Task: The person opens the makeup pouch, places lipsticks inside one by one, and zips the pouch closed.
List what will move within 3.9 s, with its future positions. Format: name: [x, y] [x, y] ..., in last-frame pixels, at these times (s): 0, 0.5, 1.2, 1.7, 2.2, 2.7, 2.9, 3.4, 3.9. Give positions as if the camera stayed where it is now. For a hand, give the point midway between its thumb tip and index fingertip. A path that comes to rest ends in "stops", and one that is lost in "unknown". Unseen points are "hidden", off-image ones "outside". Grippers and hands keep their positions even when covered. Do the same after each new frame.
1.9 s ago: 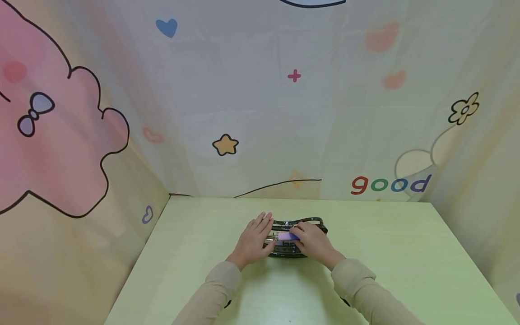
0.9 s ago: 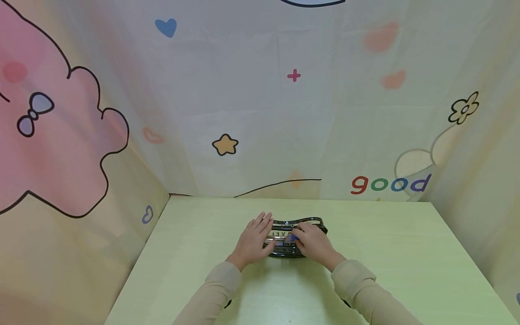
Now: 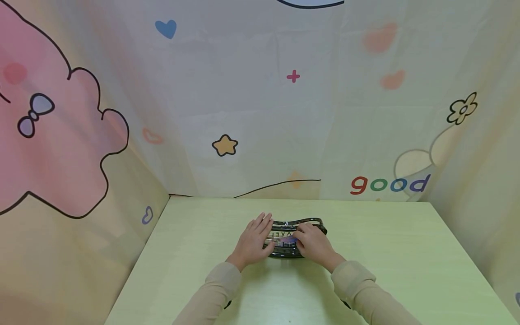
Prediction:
right hand: [296, 234] [296, 234] [306, 230] [312, 227] [319, 225] [327, 223] [328, 224] [326, 227] [325, 232]

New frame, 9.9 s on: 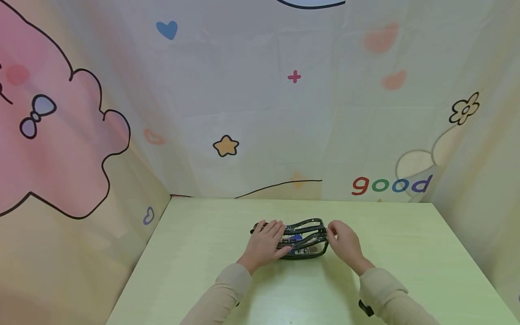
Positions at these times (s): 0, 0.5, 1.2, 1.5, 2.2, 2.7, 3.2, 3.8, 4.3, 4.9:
right hand: [326, 227] [323, 226] [317, 227] [315, 227] [306, 227] [302, 228] [302, 227] [293, 228] [288, 230] [283, 230]

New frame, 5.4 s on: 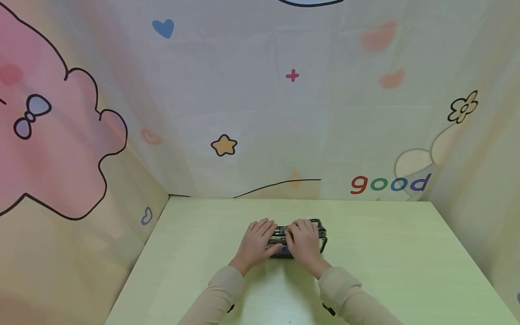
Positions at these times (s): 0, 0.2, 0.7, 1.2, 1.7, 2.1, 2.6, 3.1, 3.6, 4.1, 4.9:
left hand: [280, 230] [281, 230] [282, 229] [281, 230] [281, 230] [282, 230] [293, 232] [294, 233] [293, 235] [293, 233] [287, 228]
right hand: [288, 227] [293, 228] [296, 227] [299, 225] [304, 225] stops

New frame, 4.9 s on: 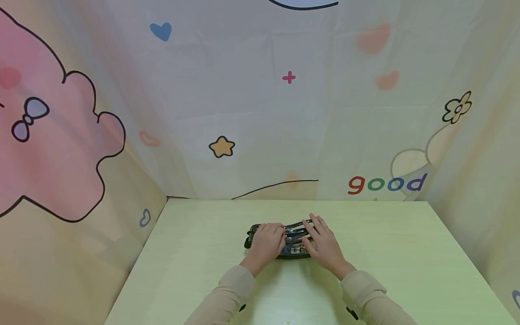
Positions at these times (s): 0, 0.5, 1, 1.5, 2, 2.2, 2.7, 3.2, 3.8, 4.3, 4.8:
left hand: [285, 228] [283, 227] [280, 230] [279, 230] [278, 230] [277, 230] [272, 230] [267, 230] [261, 229] [254, 229] [253, 229]

